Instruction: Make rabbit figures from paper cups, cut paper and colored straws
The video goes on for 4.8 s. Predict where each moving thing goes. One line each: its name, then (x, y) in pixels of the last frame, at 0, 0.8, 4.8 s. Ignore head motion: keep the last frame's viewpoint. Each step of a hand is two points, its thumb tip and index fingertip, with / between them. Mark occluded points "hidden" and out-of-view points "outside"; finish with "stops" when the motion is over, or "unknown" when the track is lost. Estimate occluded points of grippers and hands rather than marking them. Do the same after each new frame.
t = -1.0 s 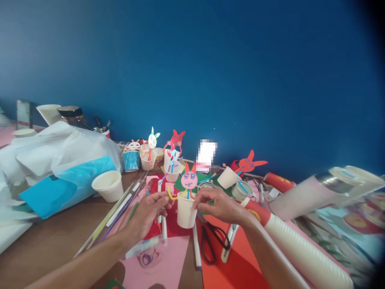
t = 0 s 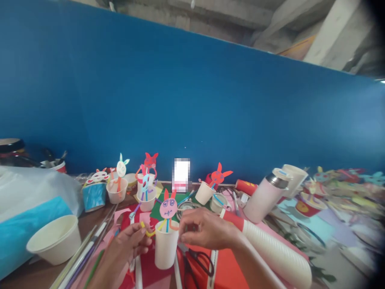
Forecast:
paper cup with pink rabbit figure: (167, 240) (170, 230) hidden
white marker with blue end: (177, 273) (177, 273) (180, 223)
left hand: (149, 228)/(148, 229) (153, 236)/(153, 235) unknown
right hand: (181, 237)/(179, 240) (154, 236)/(152, 238) (176, 215)/(171, 219)

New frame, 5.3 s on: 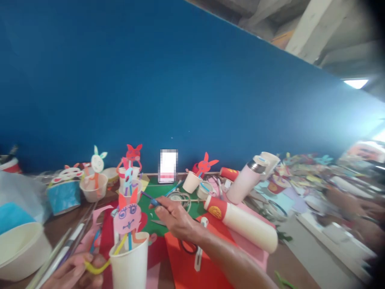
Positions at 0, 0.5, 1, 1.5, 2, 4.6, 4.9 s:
paper cup with pink rabbit figure: hidden hidden (123, 270) (121, 269) (120, 265) (194, 205) (194, 205)
white marker with blue end: (158, 206) (169, 207) (164, 225) (154, 242) (155, 244) (203, 198) (203, 198)
blue marker cap: (153, 202) (162, 199) (154, 223) (142, 244) (143, 246) (195, 197) (195, 198)
right hand: (159, 209)/(152, 215) (163, 204)/(158, 209) (151, 236)/(150, 229) (144, 251)/(141, 246) (147, 251)/(144, 246) (199, 199)/(199, 197) (200, 201)/(198, 195)

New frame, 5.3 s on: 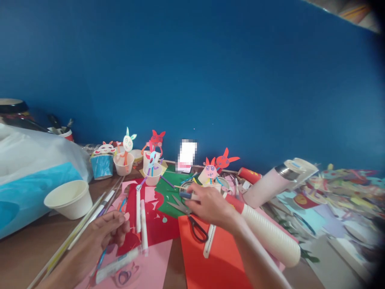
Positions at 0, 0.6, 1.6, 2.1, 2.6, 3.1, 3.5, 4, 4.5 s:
white marker with blue end: (194, 197) (149, 229) (163, 223) (183, 205) (173, 215) (171, 212) (166, 219) (181, 200) (176, 206)
blue marker cap: (185, 195) (140, 219) hidden hidden hidden hidden hidden hidden hidden
small pink paper cutout: (127, 216) hidden hidden hidden (148, 225) (140, 202) (145, 205) (152, 209) (159, 213)
left hand: (127, 215)/(126, 224) (129, 216)/(131, 220) (131, 222)/(128, 228) (119, 216)/(114, 223) (148, 224)/(143, 236) (139, 214)/(144, 208) (129, 214)/(137, 204) (144, 221)/(149, 221) (156, 212)/(158, 221)
right hand: (191, 201)/(189, 194) (145, 235)/(140, 240) (146, 229)/(144, 229) (174, 198)/(167, 198) (157, 217)/(156, 206) (163, 217)/(159, 207) (162, 221)/(158, 212) (172, 199)/(173, 192) (165, 208)/(166, 199)

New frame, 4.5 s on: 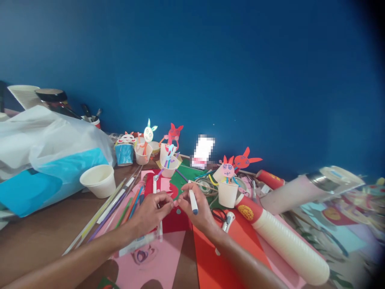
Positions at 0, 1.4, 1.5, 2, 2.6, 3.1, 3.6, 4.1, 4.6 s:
white marker with blue end: (192, 200) (195, 200) (198, 197) (195, 183) (204, 217) (196, 222) stops
small pink paper cutout: (176, 204) (176, 221) stops
left hand: (173, 203)/(174, 211) (175, 250)/(178, 240) (176, 251)/(178, 239) (177, 251)/(178, 241) (175, 249)/(178, 240) (173, 250)/(178, 242) (176, 250)/(177, 241) stops
right hand: (181, 200)/(182, 191) (185, 198)/(179, 192) (191, 195)/(181, 192) (184, 179)/(182, 177) (191, 215)/(193, 218) (185, 220)/(186, 224) stops

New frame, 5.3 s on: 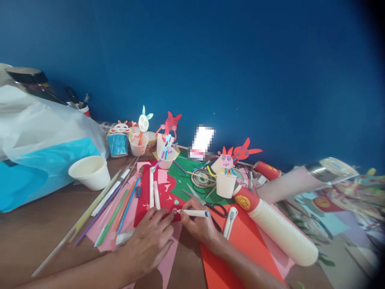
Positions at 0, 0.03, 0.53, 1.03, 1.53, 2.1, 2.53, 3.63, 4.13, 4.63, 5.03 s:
white marker with blue end: (194, 213) (194, 213) (199, 214) (192, 223) (188, 226) (187, 226) (187, 226) (188, 193) (183, 198) stops
right hand: (185, 211)/(184, 214) (185, 211)/(184, 214) (188, 206)/(183, 204) (186, 216)/(179, 207) (184, 217)/(175, 211) (183, 218)/(175, 212) (183, 218)/(175, 211) (186, 204)/(180, 205) (182, 208)/(176, 208) stops

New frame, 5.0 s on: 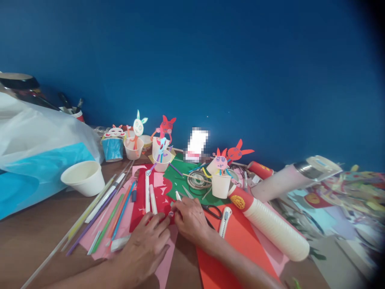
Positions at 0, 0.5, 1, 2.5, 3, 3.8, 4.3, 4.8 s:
white marker with blue end: (179, 197) (179, 197) (178, 198) (183, 203) (183, 207) (183, 210) (184, 204) (182, 203)
left hand: (168, 243)/(172, 233) (168, 244)/(172, 231) (167, 243)/(172, 232) (172, 215)/(169, 219) (172, 219)/(168, 222) (172, 218)/(166, 221) (170, 216)/(165, 218) (171, 217)/(166, 222)

